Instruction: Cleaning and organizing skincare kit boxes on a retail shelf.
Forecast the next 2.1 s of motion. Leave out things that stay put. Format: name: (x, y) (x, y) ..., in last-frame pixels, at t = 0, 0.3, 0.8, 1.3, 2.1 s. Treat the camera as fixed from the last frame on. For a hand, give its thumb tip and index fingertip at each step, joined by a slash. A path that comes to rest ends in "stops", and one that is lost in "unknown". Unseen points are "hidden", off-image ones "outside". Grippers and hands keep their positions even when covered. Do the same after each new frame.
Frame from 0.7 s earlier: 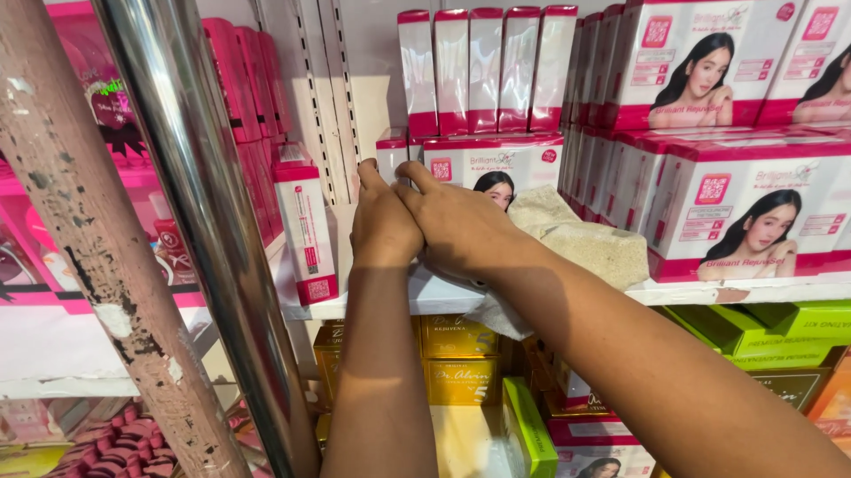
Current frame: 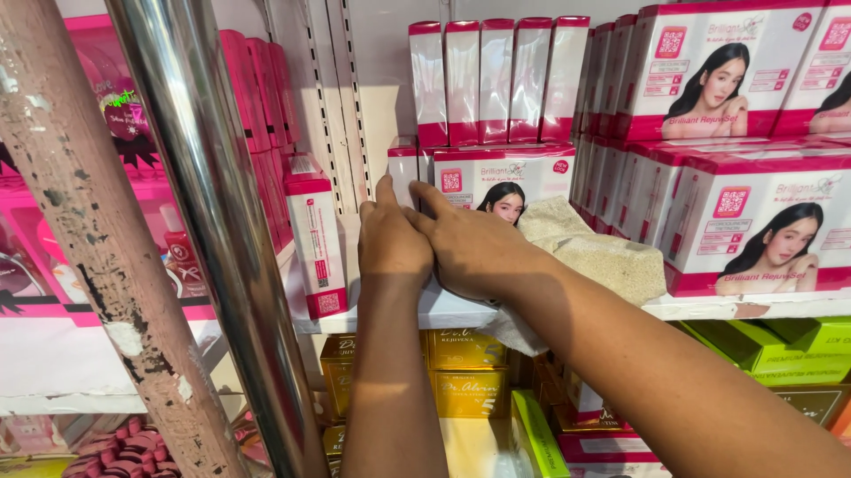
pink and white skincare kit box: (315, 242) (315, 242) (315, 242) (315, 242) (368, 232)
left hand: (404, 212)/(383, 175) (406, 213)/(384, 179) (411, 222)/(398, 183) (414, 217)/(387, 167) (429, 222)/(408, 158)
right hand: (435, 251)/(406, 204) (438, 253)/(409, 205) (433, 249)/(409, 203) (419, 215)/(389, 152) (412, 230)/(410, 194)

